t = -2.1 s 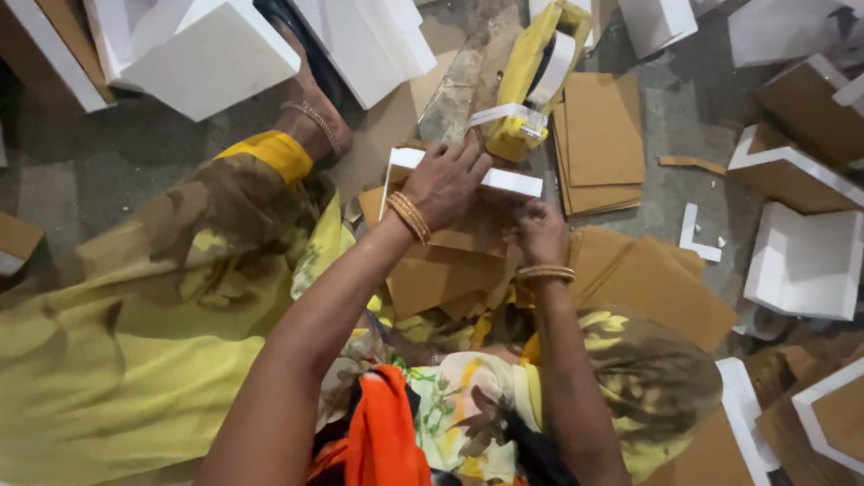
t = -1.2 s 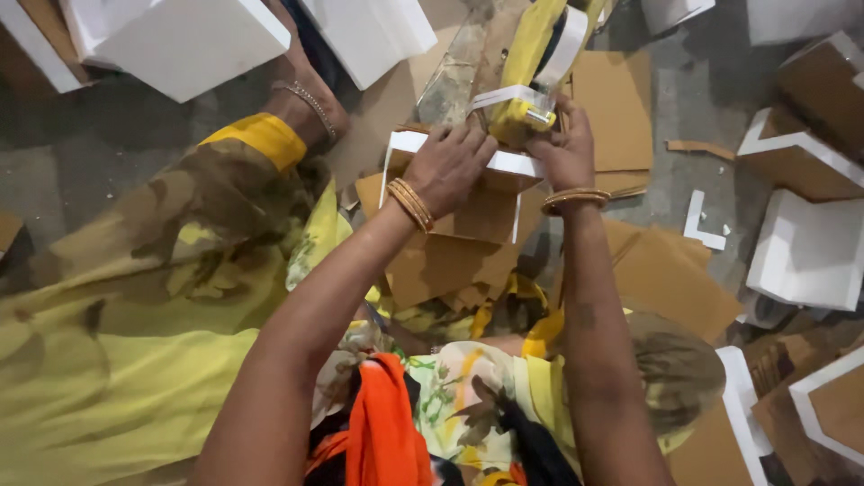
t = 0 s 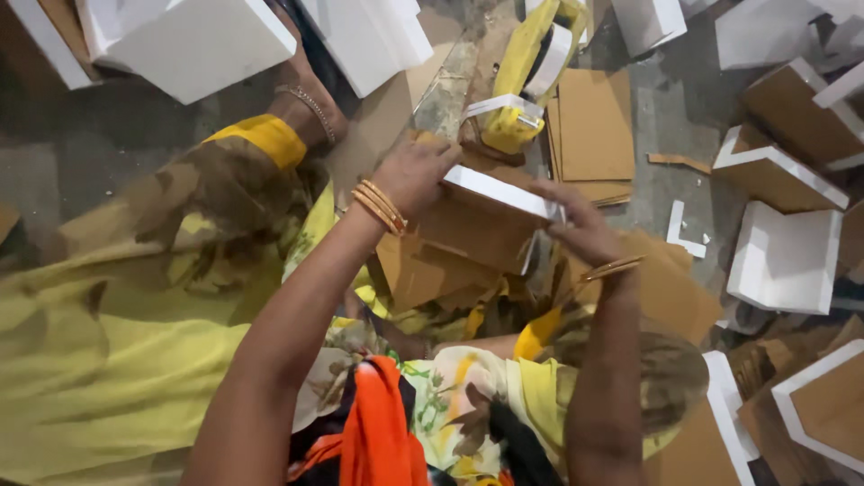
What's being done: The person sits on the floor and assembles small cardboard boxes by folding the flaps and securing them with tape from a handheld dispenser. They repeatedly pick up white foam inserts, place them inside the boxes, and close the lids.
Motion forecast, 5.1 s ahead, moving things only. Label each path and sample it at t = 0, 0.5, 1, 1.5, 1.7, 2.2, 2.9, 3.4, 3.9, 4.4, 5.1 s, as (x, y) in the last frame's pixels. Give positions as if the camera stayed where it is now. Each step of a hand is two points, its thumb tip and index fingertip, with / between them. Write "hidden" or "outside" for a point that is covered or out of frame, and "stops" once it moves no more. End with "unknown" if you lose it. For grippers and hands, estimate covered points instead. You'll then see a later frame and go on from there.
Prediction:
cardboard-lined foam corner piece: (483, 216) (491, 219) (518, 221) (518, 218) (513, 218) (510, 213) (512, 216) (514, 214) (502, 242) stops
left hand: (438, 183)/(453, 157) (456, 183)/(473, 169) (482, 181)/(494, 160) (495, 193)/(489, 169) (489, 190)/(487, 167) (472, 183)/(488, 149) (462, 182)/(477, 161) (464, 178)/(480, 159) (446, 219)/(461, 200) (445, 224)/(447, 193) (469, 215)/(479, 194)
right hand: (550, 230)/(536, 186) (546, 130)/(543, 135) (483, 211)/(483, 200) (482, 206)/(479, 197) (486, 204)/(478, 204) (523, 190)/(533, 175) (506, 142)/(527, 109) (511, 136)/(545, 98) (486, 184)/(501, 143) (480, 189)/(474, 161) (478, 178)/(478, 162)

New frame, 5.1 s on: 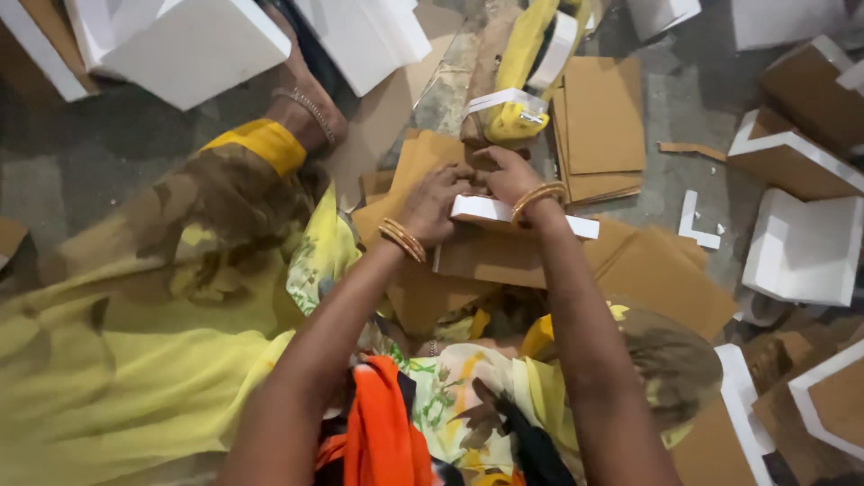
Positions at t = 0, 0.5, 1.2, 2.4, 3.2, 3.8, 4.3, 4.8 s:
cardboard-lined foam corner piece: (508, 238) (507, 226) (530, 182) hidden hidden hidden hidden hidden
white L-shaped foam insert: (367, 35) (367, 35) (367, 35) (367, 35) (558, 152) (635, 155) (621, 152) (581, 159)
brown cardboard sheet: hidden (455, 225) (455, 225) (455, 225) (460, 225) (480, 163) (469, 213) (464, 217)
left hand: (469, 211)/(478, 189) (446, 211)/(467, 185) (455, 246)/(451, 168) (452, 245)/(448, 191) (447, 213)/(444, 176) (414, 163)/(412, 164) (405, 188)/(405, 175) (409, 201)/(408, 174)
right hand: (477, 172)/(477, 156) (529, 227)/(534, 189) (567, 205)/(589, 175) (396, 32)/outside (615, 217)/(626, 193) (659, 225)/(664, 196) (652, 227)/(668, 197) (636, 230)/(652, 200)

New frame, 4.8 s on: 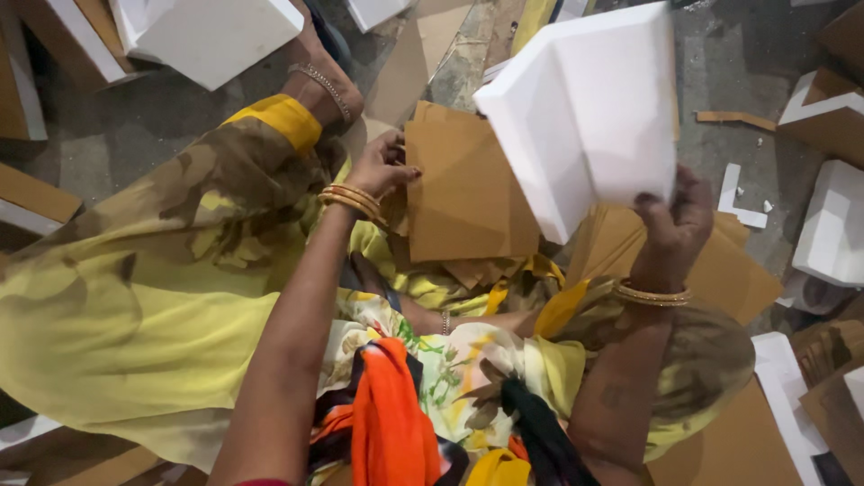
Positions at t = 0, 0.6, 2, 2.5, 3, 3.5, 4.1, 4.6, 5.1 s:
white L-shaped foam insert: (583, 119) (676, 109) (472, 213) (475, 194) stops
brown cardboard sheet: (470, 189) (471, 185) (475, 140) stops
left hand: (416, 173)/(415, 146) (399, 200)/(414, 198) (462, 210)/(468, 177) (471, 187)/(475, 156) (482, 184)/(484, 150) (483, 188)/(485, 152) (487, 184)/(487, 148) (493, 176)/(488, 154) (489, 174)/(487, 156)
right hand: (646, 197)/(666, 164) (693, 204)/(722, 172) (507, 218)/(540, 179) (513, 197)/(559, 155) (512, 192)/(544, 160) (525, 208)/(545, 166) (579, 163)/(570, 142) (604, 104)/(651, 88) (596, 110)/(645, 93)

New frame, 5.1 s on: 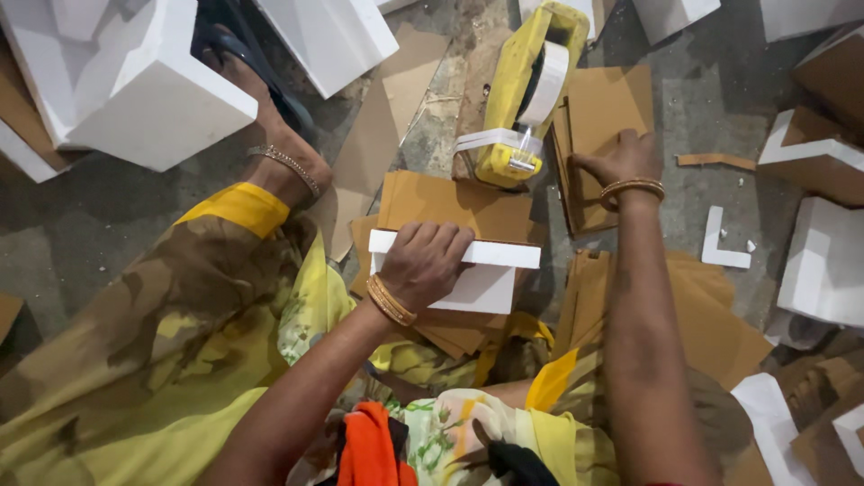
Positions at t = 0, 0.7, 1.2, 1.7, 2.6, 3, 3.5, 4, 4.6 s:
white L-shaped foam insert: (456, 267) (454, 266) (449, 260) (476, 243) (451, 245) (449, 241) (449, 240) (455, 238) (439, 223)
creased brown cardboard sheet: (612, 135) (671, 113) (661, 195) (447, 306) (439, 299) (439, 291) (434, 293) (442, 291) (437, 277)
left hand: (466, 254)/(463, 237) (468, 261)/(462, 234) (463, 258)/(454, 232) (454, 231)/(459, 214) (444, 257)/(454, 228) (441, 251)/(453, 223) (394, 259)/(375, 199) (425, 250)/(386, 213) (452, 239)/(447, 214)
right hand: (571, 161)/(619, 140) (651, 145)/(653, 141) (615, 275)/(640, 255) (469, 345)/(453, 320) (474, 300)/(500, 271) (491, 258)/(525, 221) (488, 251)/(518, 224) (478, 253)/(510, 234) (482, 240)/(500, 216)

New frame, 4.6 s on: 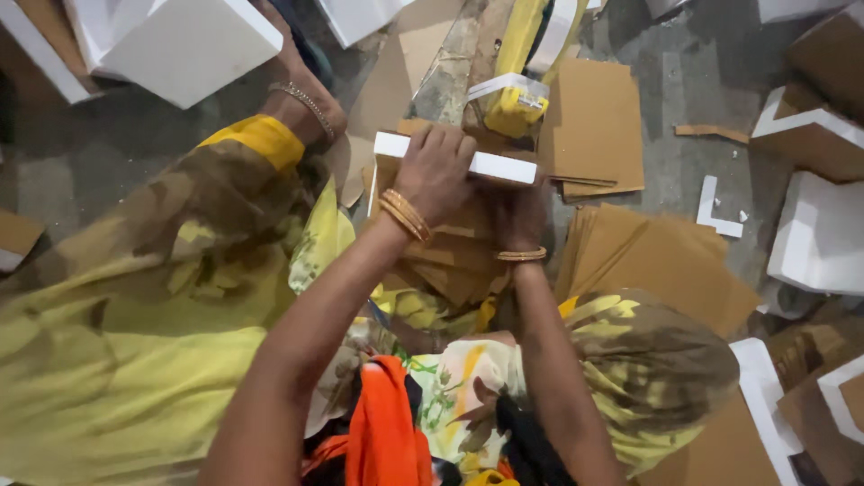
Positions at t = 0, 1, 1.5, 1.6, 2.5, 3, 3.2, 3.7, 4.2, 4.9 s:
white L-shaped foam insert: (456, 165) (458, 158) (459, 159) (459, 157) (455, 162) (468, 176) (469, 180) (499, 182) (514, 183) (536, 190)
creased brown cardboard sheet: (456, 203) (456, 199) (456, 202) (456, 200) (454, 205) (460, 221) (460, 224) (493, 216) (503, 216) (518, 227)
left hand: (470, 174)/(467, 148) (468, 165)/(470, 142) (474, 169)/(470, 136) (470, 168)/(469, 141) (462, 166)/(469, 147) (468, 187)/(481, 168) (468, 185)/(482, 170) (452, 165)/(466, 151) (454, 166)/(470, 149) (474, 173)/(491, 148)
right hand: (495, 188)/(513, 165) (550, 134)/(549, 138) (512, 192)/(516, 195) (512, 191)/(520, 189) (517, 126)/(541, 86) (522, 182)/(518, 152) (542, 164)/(545, 144) (567, 216)/(565, 179) (552, 89)/(549, 94) (483, 202)/(484, 195)

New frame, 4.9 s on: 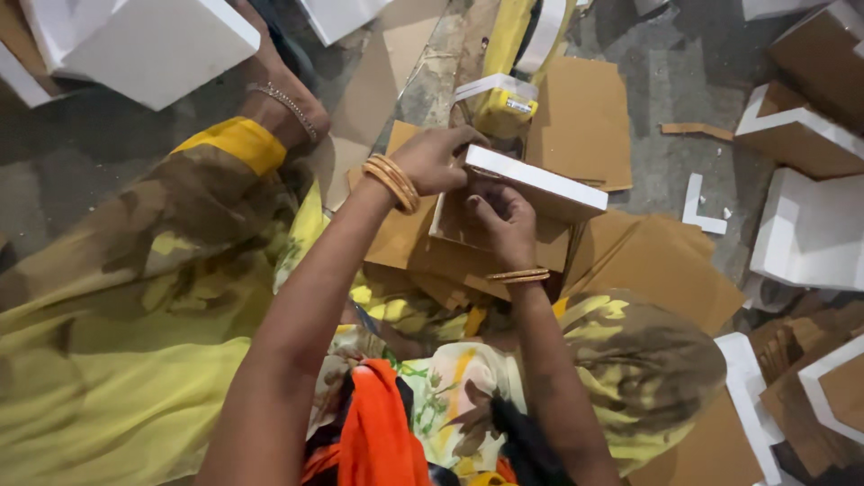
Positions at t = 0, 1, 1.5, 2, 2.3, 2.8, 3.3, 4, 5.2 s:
white L-shaped foam insert: (529, 186) (534, 188) (530, 186) (527, 187) (519, 211) (515, 215) (514, 220) (511, 199) (446, 188)
creased brown cardboard sheet: (510, 224) (512, 226) (507, 221) (507, 221) (496, 241) (499, 250) (498, 254) (489, 245) (452, 225)
left hand: (465, 170)/(483, 143) (488, 184)/(481, 154) (463, 185)/(477, 143) (449, 174)/(474, 135) (443, 202)/(468, 167) (452, 222)/(456, 183) (476, 227)/(490, 190) (459, 208)/(449, 159) (440, 192)/(452, 166)
right hand: (475, 199)/(475, 191) (477, 202)/(470, 199) (515, 130)/(540, 88) (497, 134)/(526, 80) (496, 165)/(524, 108) (486, 176)/(479, 151) (492, 173)/(478, 153) (495, 204)/(508, 169) (501, 250)/(544, 223)

